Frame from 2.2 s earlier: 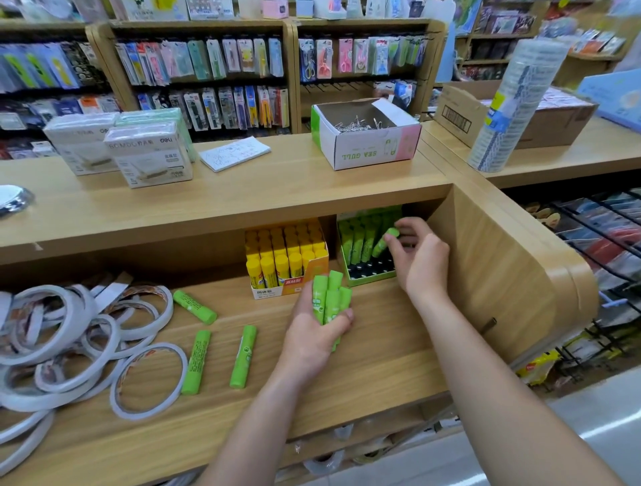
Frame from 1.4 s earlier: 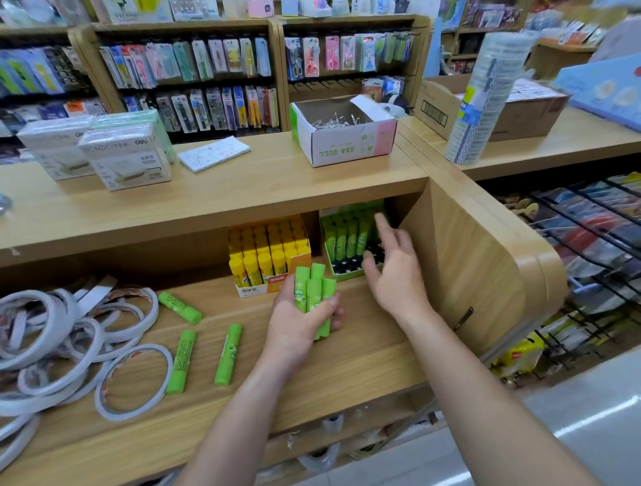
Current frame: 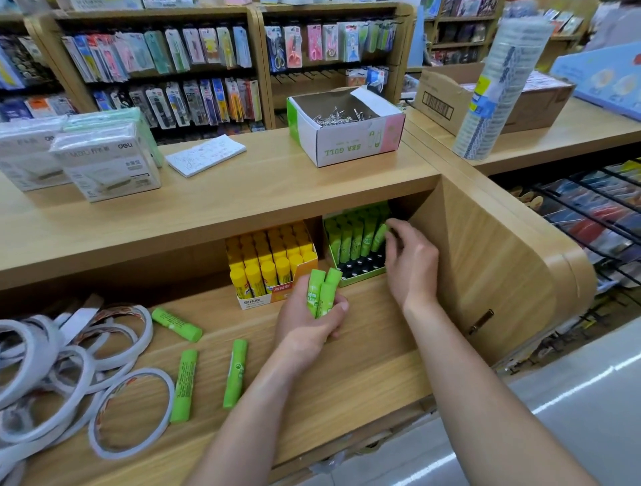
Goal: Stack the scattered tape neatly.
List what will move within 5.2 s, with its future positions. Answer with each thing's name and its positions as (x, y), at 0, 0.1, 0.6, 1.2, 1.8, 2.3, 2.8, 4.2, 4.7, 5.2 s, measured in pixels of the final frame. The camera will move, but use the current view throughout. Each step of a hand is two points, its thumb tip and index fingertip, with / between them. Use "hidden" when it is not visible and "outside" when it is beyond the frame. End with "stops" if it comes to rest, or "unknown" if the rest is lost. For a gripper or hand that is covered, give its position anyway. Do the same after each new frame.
green glue stick: (329, 292) (329, 292) (334, 286) (390, 271) (393, 236) (392, 241) (390, 240) hidden hidden hidden
green glue stick: hidden hidden (321, 299) (330, 284) (332, 282) (335, 282) (333, 279) (358, 288) (383, 244) (373, 242)
green glue stick: (314, 291) (316, 291) (310, 290) (316, 283) (319, 282) (324, 283) (320, 281) (336, 294) (313, 290) (314, 290)
left hand: (347, 301)/(335, 285) (347, 302)/(335, 286) (344, 301)/(333, 284) (342, 287)/(332, 276) (341, 285)/(337, 280) (343, 285)/(341, 283) (337, 284)/(337, 278) (351, 301)/(351, 284) (321, 289)/(321, 290) (317, 290)/(320, 289)
right hand: (390, 234)/(389, 220) (389, 233)/(388, 219) (393, 252)/(395, 215) (403, 262)/(407, 245) (395, 234)/(400, 222) (389, 244)/(399, 216) (386, 247)/(397, 215) (360, 289)/(356, 274) (393, 243)/(394, 228) (384, 243)/(381, 224)

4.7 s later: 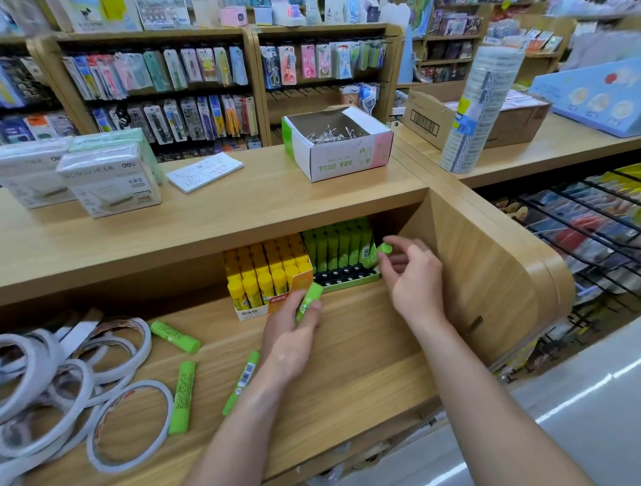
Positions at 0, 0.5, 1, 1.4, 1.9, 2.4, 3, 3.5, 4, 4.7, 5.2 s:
green glue stick: (309, 300) (310, 300) (331, 304) (366, 282) (362, 259) stops
green glue stick: (416, 309) (416, 309) (416, 309) hidden hidden hidden (403, 306) (380, 298) (357, 254) (372, 270) (362, 252)
green glue stick: (241, 382) (241, 382) (241, 382) (250, 370) (215, 359) (224, 364) (319, 351) (315, 339) (314, 322) (317, 311) (317, 315)
green glue stick: (182, 397) (182, 397) (182, 397) (182, 397) hidden hidden (303, 350) (306, 335) (299, 318) (302, 308) (302, 312)
left hand: (317, 298)/(317, 300) (313, 300)/(316, 299) (336, 320)/(329, 298) (274, 369)/(259, 335) (220, 363)/(207, 334) (233, 367)/(220, 339) (328, 358)/(309, 318) (322, 344)/(318, 312) (318, 318)/(308, 293) (316, 306)/(313, 285) (319, 311)/(314, 288)
right hand: (386, 253)/(387, 238) (378, 253)/(374, 235) (338, 306)/(338, 285) (369, 278)/(373, 256) (366, 256)/(369, 239) (361, 252)/(364, 234) (396, 310)/(394, 293) (371, 289)/(370, 265) (357, 252)/(367, 230) (371, 268)/(361, 262) (355, 258)/(357, 244)

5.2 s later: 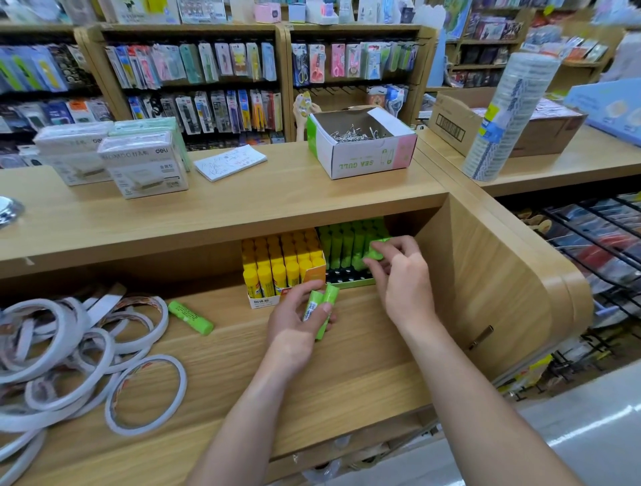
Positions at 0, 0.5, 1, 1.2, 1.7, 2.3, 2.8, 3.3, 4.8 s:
green glue stick: (376, 252) (362, 255) stops
green glue stick: (327, 310) (327, 310) (330, 309) (340, 309) (360, 271) (335, 301) (359, 261) (353, 259) (350, 259)
green glue stick: (312, 305) (313, 306) (315, 306) (326, 308) (308, 304) (307, 294) (303, 302) (305, 304) (308, 300)
left hand: (329, 305)/(326, 283) (331, 304)/(326, 282) (335, 307)/(329, 284) (348, 311)/(342, 286) (318, 300)/(318, 281) (326, 295)/(322, 283) (310, 300)/(320, 302) (310, 303)/(318, 303) (229, 332)/(225, 318)
right hand: (369, 257)/(372, 244) (365, 259)/(367, 243) (363, 268)/(368, 238) (359, 289)/(351, 275) (370, 269)/(368, 250) (336, 323)/(337, 293) (360, 256)/(366, 233) (353, 260)/(357, 244) (313, 319)/(324, 307)

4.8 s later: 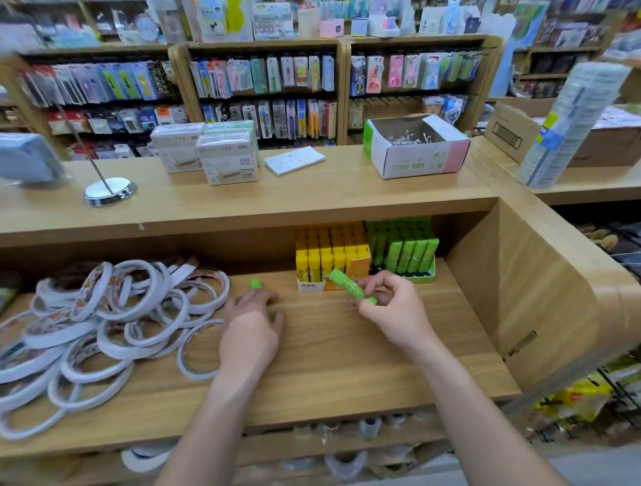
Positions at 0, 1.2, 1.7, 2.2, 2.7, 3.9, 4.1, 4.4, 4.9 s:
green glue stick: (352, 287) (394, 250) (383, 256) stops
green glue stick: (256, 287) (344, 296) (340, 296) (357, 287) (393, 255) (373, 261) (373, 261) hidden hidden
left hand: (278, 308)/(276, 297) (345, 300)/(343, 285) (342, 298)/(338, 284) (354, 294)/(353, 281) (349, 299)/(352, 285) (270, 338)/(266, 318) (172, 374)/(149, 348) (104, 385)/(62, 356) (78, 378)/(63, 347)
right hand: (355, 305)/(365, 295) (399, 247)/(399, 227) (389, 256)/(391, 242) (382, 274)/(378, 256) (398, 251)/(402, 233) (321, 300)/(314, 283) (225, 358)/(225, 318) (139, 362)/(162, 303) (151, 348)/(189, 306)

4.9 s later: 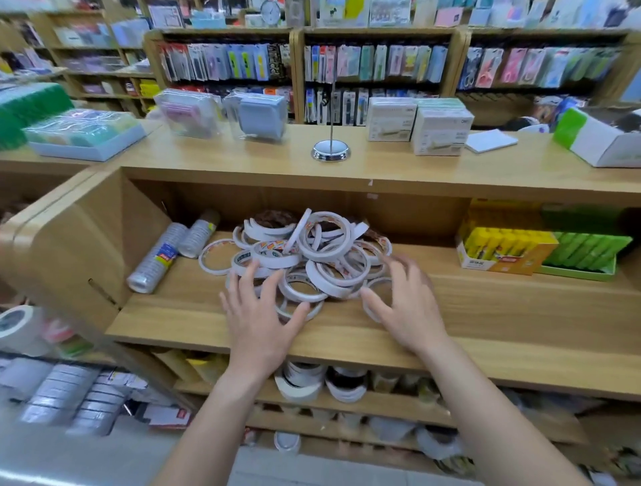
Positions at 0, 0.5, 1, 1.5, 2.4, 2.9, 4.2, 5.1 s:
thin white tape roll: (381, 299) (416, 300) (420, 303) (429, 310) (443, 303) (439, 297) stops
thin white tape roll: (344, 267) (363, 279) (429, 312) (449, 304) (443, 296) (439, 291) stops
white tape roll: (332, 278) (332, 278) (332, 278) (332, 278) (332, 278) (335, 280) (431, 250) (504, 300)
white tape roll: (324, 235) (324, 235) (324, 235) (324, 235) (324, 235) (324, 235) (335, 240) (349, 261)
left hand: (303, 301)/(281, 275) (371, 301)/(364, 293) (422, 330)/(411, 300) (424, 319)/(410, 297) (430, 317)/(417, 277) (358, 279)/(356, 265) (347, 261)/(346, 254) (358, 287)/(355, 280)
right hand: (362, 288)/(381, 260) (409, 317)/(425, 289) (435, 321)/(444, 318) (449, 332)/(459, 325) (440, 321)/(452, 275) (409, 272)/(405, 243) (434, 275)/(442, 265) (364, 281)/(362, 258)

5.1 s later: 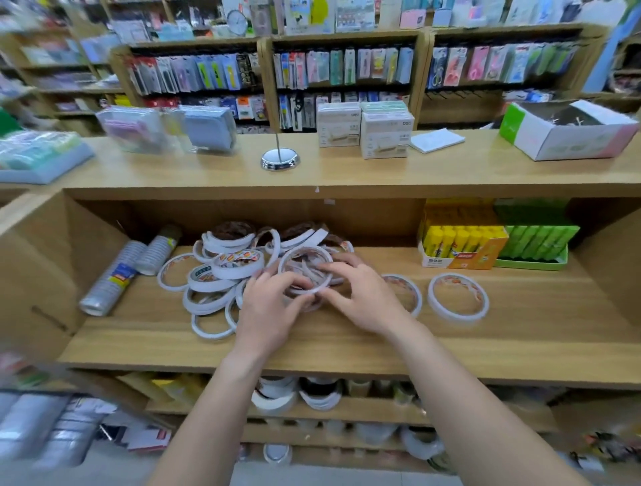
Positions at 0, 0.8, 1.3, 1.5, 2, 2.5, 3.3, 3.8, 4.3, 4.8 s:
white tape roll: (306, 269) (334, 253) (392, 287) stops
white tape roll: hidden hidden (287, 281) (301, 284) (266, 276) (259, 270) (443, 267) (463, 283) stops
white tape roll: hidden hidden (311, 242) (311, 242) (309, 243) (310, 245) (471, 288) (464, 292) stops
left hand: (313, 294)/(310, 287) (299, 279)/(284, 251) (344, 302)/(337, 286) (321, 292)/(316, 279) (283, 300)/(266, 293) (272, 290)/(257, 282) (452, 297)/(431, 282) (471, 308)/(449, 267) (303, 273)/(288, 259) (286, 286)/(262, 286)
right hand: (319, 288)/(318, 265) (341, 273)/(350, 264) (390, 312)/(407, 302) (392, 316)/(407, 305) (308, 244)/(311, 222) (307, 249)/(316, 238) (470, 315)/(482, 301) (470, 313)/(491, 281) (382, 267)/(379, 252) (299, 255)/(311, 246)

